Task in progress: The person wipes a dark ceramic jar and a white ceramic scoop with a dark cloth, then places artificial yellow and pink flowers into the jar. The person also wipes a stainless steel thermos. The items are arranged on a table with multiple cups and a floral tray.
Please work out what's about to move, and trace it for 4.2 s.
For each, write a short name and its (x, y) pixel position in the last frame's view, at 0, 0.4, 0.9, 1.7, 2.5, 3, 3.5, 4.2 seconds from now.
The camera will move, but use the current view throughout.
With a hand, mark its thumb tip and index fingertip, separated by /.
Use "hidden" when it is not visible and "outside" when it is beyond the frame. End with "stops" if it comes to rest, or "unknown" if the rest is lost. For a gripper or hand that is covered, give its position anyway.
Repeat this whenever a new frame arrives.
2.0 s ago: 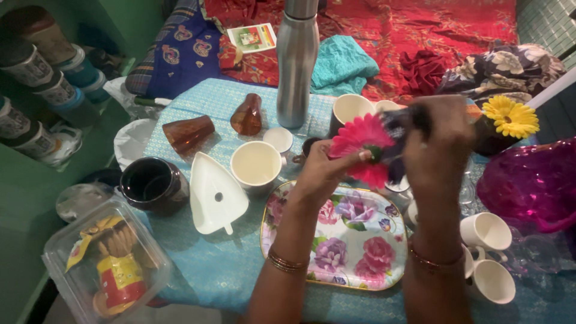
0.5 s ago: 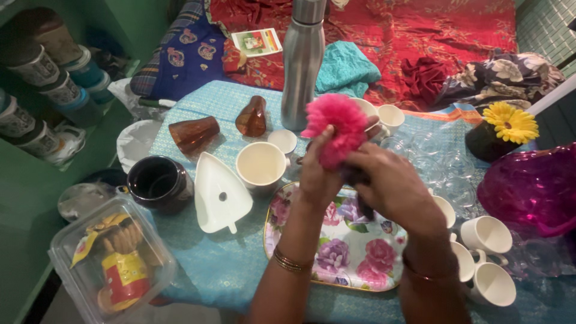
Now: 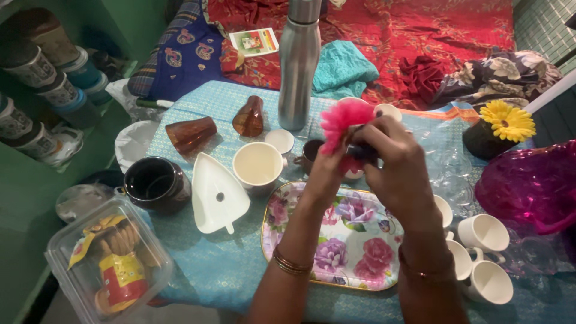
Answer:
pink artificial flower: (346, 128) (357, 139) (364, 166) (380, 165) (370, 154) (340, 239) stops
dark cloth: (362, 150) (436, 141) (375, 134) (419, 123) (419, 149) (389, 201) (408, 213) (384, 213)
left hand: (346, 141)/(359, 131) (360, 146)/(360, 147) (369, 159)/(374, 150) (380, 164)/(383, 160) (370, 151)/(373, 147) (340, 230)/(336, 215) (363, 203)/(363, 199) (186, 196)/(142, 182)
right hand: (367, 155)/(364, 138) (424, 141)/(441, 121) (382, 138)/(374, 124) (422, 127)/(432, 115) (425, 140)/(427, 125) (387, 198)/(393, 192) (404, 211)/(416, 205) (384, 210)/(394, 204)

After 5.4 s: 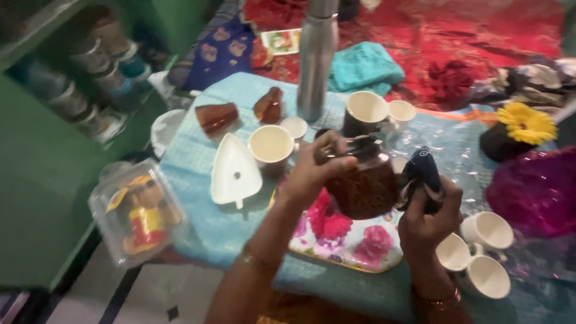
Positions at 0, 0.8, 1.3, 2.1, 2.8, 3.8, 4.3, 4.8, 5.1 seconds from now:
dark cloth: (420, 178) (368, 151) (374, 153) (355, 169) (380, 145) (354, 163) (379, 147) (385, 155) (361, 159)
dark brown ceramic jar: (362, 180) (350, 162) (346, 161) (357, 160) (354, 161) (352, 159) (351, 163) (358, 163) (352, 157)
left hand: (355, 160)/(342, 156) (334, 141)/(350, 119) (328, 144)/(343, 118) (348, 147)/(356, 136) (324, 136)/(353, 136) (346, 143)/(354, 136) (323, 136)/(352, 138) (331, 133)/(357, 139) (350, 149)/(351, 129)
right hand: (421, 180)/(430, 175) (329, 184)/(372, 144) (326, 201)/(376, 140) (336, 179)/(347, 162) (336, 197)/(374, 133) (333, 184)/(359, 152) (329, 192)/(380, 138) (335, 187)/(390, 146) (340, 176)/(357, 155)

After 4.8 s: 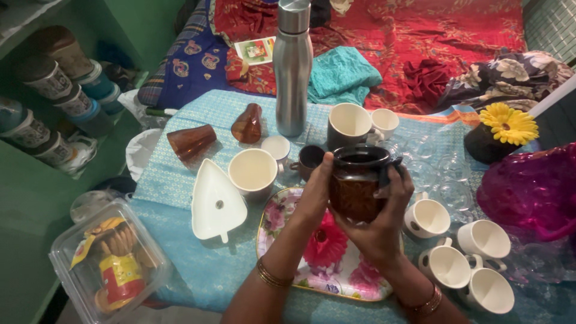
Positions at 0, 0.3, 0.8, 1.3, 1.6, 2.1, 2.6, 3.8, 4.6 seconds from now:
dark cloth: (387, 176) (362, 181) (371, 175) (379, 167) (385, 163) (346, 183) (352, 188) (391, 221) (377, 234)
dark brown ceramic jar: (358, 184) (352, 179) (348, 185) (348, 189) (354, 183) (329, 165) (333, 162) (363, 210) (362, 183)
left hand: (327, 153)/(355, 156) (350, 171)/(348, 146) (326, 162)/(349, 150) (314, 155)/(358, 154) (335, 157)/(344, 144) (293, 146)/(338, 142) (296, 146)/(336, 140) (365, 194)/(365, 161) (361, 193)/(360, 144)
right hand: (335, 211)/(394, 167) (339, 198)/(358, 179) (329, 214)/(376, 166) (379, 185)/(354, 172) (332, 205)/(386, 155) (315, 225)/(346, 182) (324, 216)/(355, 172) (401, 189)/(386, 181) (367, 200)/(363, 193)

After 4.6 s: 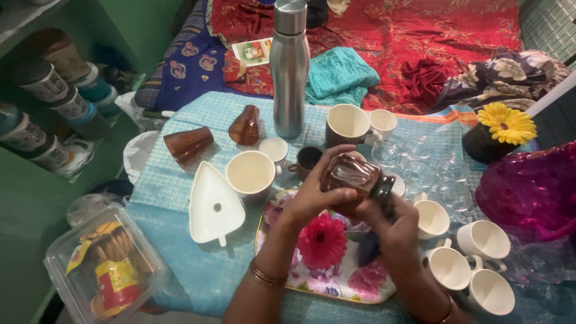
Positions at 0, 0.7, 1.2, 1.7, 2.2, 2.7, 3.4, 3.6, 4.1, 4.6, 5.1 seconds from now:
dark cloth: (371, 236) (370, 228) (364, 225) (358, 223) (348, 194) (348, 235) (353, 208) (349, 216) (339, 229) (375, 211) hidden
dark brown ceramic jar: (356, 184) (352, 186) (343, 194) (341, 184) (325, 177) (333, 183) (325, 179) (329, 181) (335, 190) (352, 184) (337, 194)
left hand: (354, 195)/(354, 146) (352, 198)/(350, 148) (335, 170)/(347, 156) (335, 169)/(338, 150) (304, 152)/(319, 149) (311, 157)/(328, 155) (305, 153)/(314, 146) (311, 157)/(320, 148) (322, 165)/(337, 157) (331, 168)/(343, 151) (333, 171)/(341, 160)
right hand: (360, 202)/(357, 195) (365, 193)/(356, 178) (326, 224)/(325, 209) (339, 207)/(340, 182) (349, 211)/(350, 199) (349, 223)/(336, 203) (351, 211)/(350, 195) (343, 216)/(344, 202) (323, 228)/(321, 207) (342, 207)/(340, 196) (330, 225)/(321, 209)

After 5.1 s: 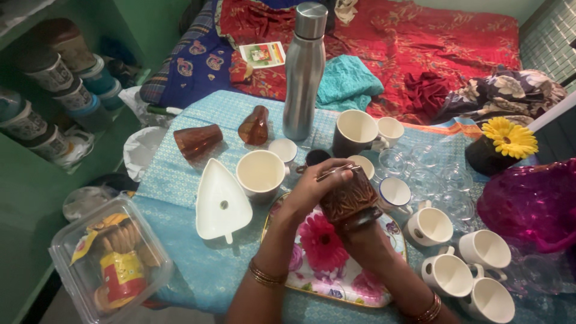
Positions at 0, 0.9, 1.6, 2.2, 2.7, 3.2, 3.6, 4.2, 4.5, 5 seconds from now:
dark cloth: hidden hidden (364, 223) (388, 217) (417, 192) (372, 190) (393, 179) (371, 188) (373, 217) (375, 205)
dark brown ceramic jar: (348, 197) (345, 201) (346, 193) (346, 177) (366, 202) (355, 180) (357, 172) (351, 174) (356, 185) (357, 181)
left hand: (346, 174)/(353, 164) (349, 182)/(353, 171) (339, 171)/(349, 159) (314, 152)/(340, 155) (348, 203)/(367, 165) (355, 193)/(344, 155) (339, 171)/(350, 144) (350, 182)/(344, 156) (356, 181)/(344, 169) (352, 185)/(335, 165)
right hand: (339, 228)/(330, 212) (343, 239)/(329, 228) (336, 237)/(340, 215) (368, 204)/(380, 197) (399, 191)/(416, 192) (360, 228)/(360, 204) (383, 198)/(389, 172) (338, 212)/(360, 183) (341, 215)/(389, 175) (339, 215)/(394, 166)

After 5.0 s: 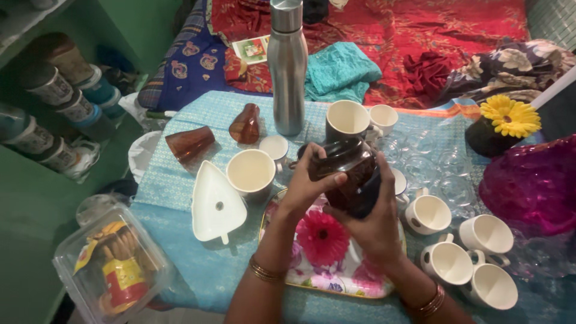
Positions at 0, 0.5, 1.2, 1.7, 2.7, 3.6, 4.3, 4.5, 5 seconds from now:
dark cloth: (364, 198) (351, 215) (371, 201) (350, 213) (367, 218) (356, 225) (324, 237) (350, 219) (357, 213)
dark brown ceramic jar: (346, 175) (346, 174) (346, 178) (347, 173) (336, 181) (340, 184) (335, 168) (340, 174) (338, 180)
left hand: (341, 179)/(323, 161) (345, 186)/(338, 139) (332, 172)/(332, 140) (324, 171)/(329, 136) (323, 174)/(328, 143) (329, 175)/(341, 148) (316, 150)/(319, 146) (344, 172)/(335, 157) (341, 174)/(333, 154)
right hand: (329, 211)/(381, 157) (336, 209)/(357, 182) (336, 221)/(363, 151) (329, 210)/(352, 176) (320, 222)/(362, 159) (319, 227)/(379, 161) (327, 220)/(318, 194) (332, 208)/(375, 168) (324, 220)/(373, 163)

